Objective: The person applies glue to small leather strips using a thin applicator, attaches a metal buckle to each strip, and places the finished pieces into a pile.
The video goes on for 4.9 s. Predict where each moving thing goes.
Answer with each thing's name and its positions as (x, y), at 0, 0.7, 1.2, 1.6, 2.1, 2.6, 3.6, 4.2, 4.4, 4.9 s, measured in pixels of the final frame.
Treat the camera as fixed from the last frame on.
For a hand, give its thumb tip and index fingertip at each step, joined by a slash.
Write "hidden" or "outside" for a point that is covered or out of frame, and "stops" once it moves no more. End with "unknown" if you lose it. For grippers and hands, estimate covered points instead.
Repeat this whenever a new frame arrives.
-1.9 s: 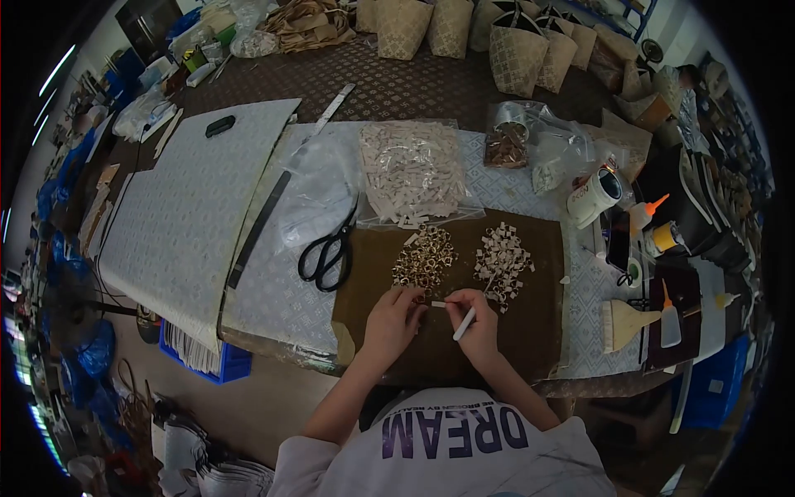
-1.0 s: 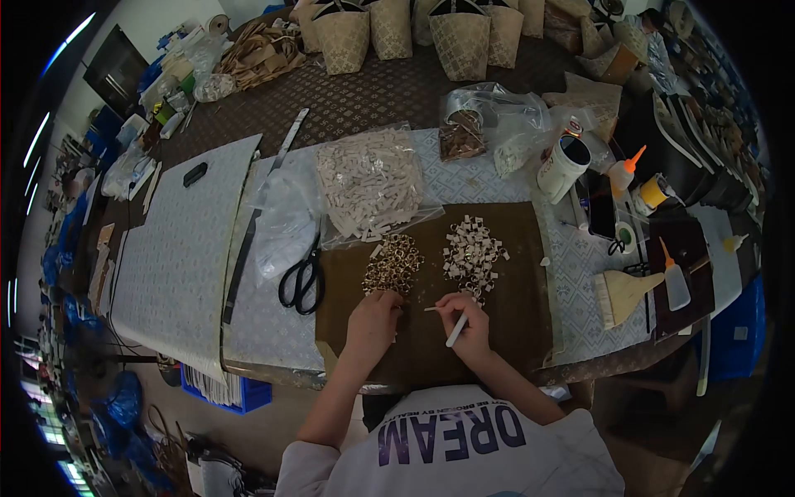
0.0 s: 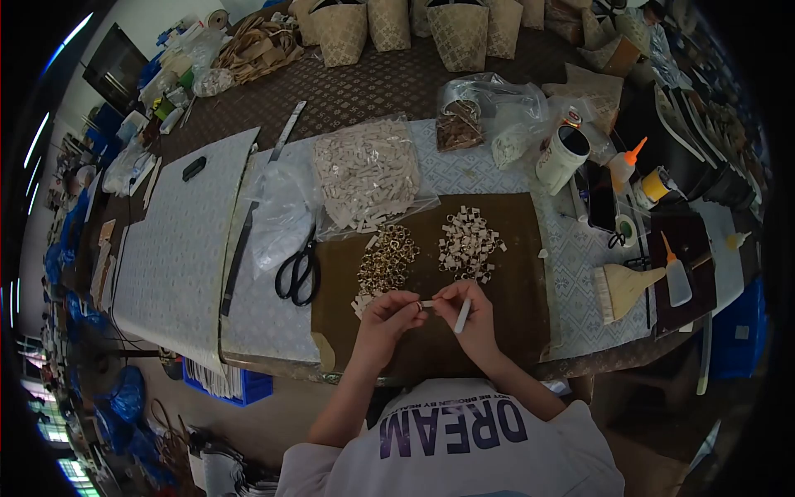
thin white-handled glue applicator: (465, 311) (449, 323) (444, 322) (571, 263) (573, 257) (577, 259) (493, 309) (489, 322) (481, 330) (481, 329)
small beige leather strip: (427, 303) (413, 319) (411, 320) (408, 321) (416, 323) (415, 324) (425, 328) (424, 333) stops
small gold metal buckle: (419, 306) (411, 322) (408, 322) (405, 323) (412, 326) (412, 327) (420, 331) stops
left hand: (410, 307)/(414, 298) (406, 323)/(406, 314) (403, 326)/(406, 315) (400, 323)/(400, 315) (406, 326)/(406, 318) (404, 328)/(407, 319) (410, 331)/(417, 322) (414, 334)/(417, 326) (415, 335)/(418, 328) (415, 336)/(412, 330)
right hand: (439, 303)/(448, 297) (421, 320)/(426, 309) (419, 320)/(422, 310) (554, 252)/(551, 247) (563, 250)/(560, 253) (565, 250)/(560, 255) (480, 307)/(467, 315) (475, 316)/(463, 314) (465, 323)/(456, 316) (464, 324)/(455, 315)

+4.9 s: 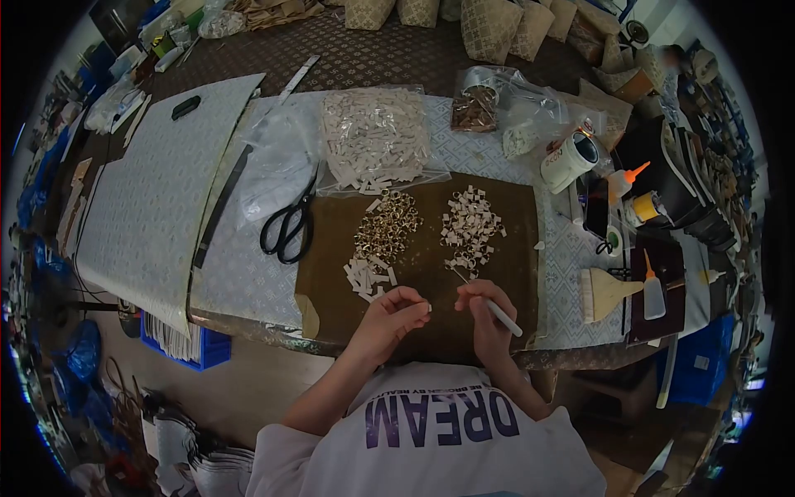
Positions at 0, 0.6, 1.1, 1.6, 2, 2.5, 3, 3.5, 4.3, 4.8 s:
thin white-handled glue applicator: (492, 306) (407, 284) (403, 275) (396, 274) (378, 260) (375, 254) (389, 274) (433, 299) (507, 321) (515, 299)
small beige leather strip: (429, 307) hidden hidden hidden hidden hidden hidden hidden (469, 254) hidden
small gold metal buckle: (426, 308) hidden hidden hidden hidden hidden hidden hidden (468, 256) hidden
small beige leather strip: hidden hidden hidden hidden hidden hidden hidden hidden (483, 307) (481, 285)
left hand: (420, 306)/(416, 300) (361, 289)/(347, 304) (367, 295)/(353, 310) (354, 274)/(336, 292) (352, 269)/(336, 286) (348, 266)/(345, 258) (362, 273)/(358, 265) (397, 300)/(399, 291) (466, 268)/(467, 252) (423, 223)/(423, 217)
right hand: (475, 299)/(466, 288) (390, 288)/(395, 276) (394, 283)/(395, 270) (372, 278)/(375, 267) (353, 268)/(360, 256) (354, 258)/(359, 251) (367, 270)/(381, 268) (411, 300)/(418, 293) (488, 307)/(493, 308) (493, 288)/(504, 284)

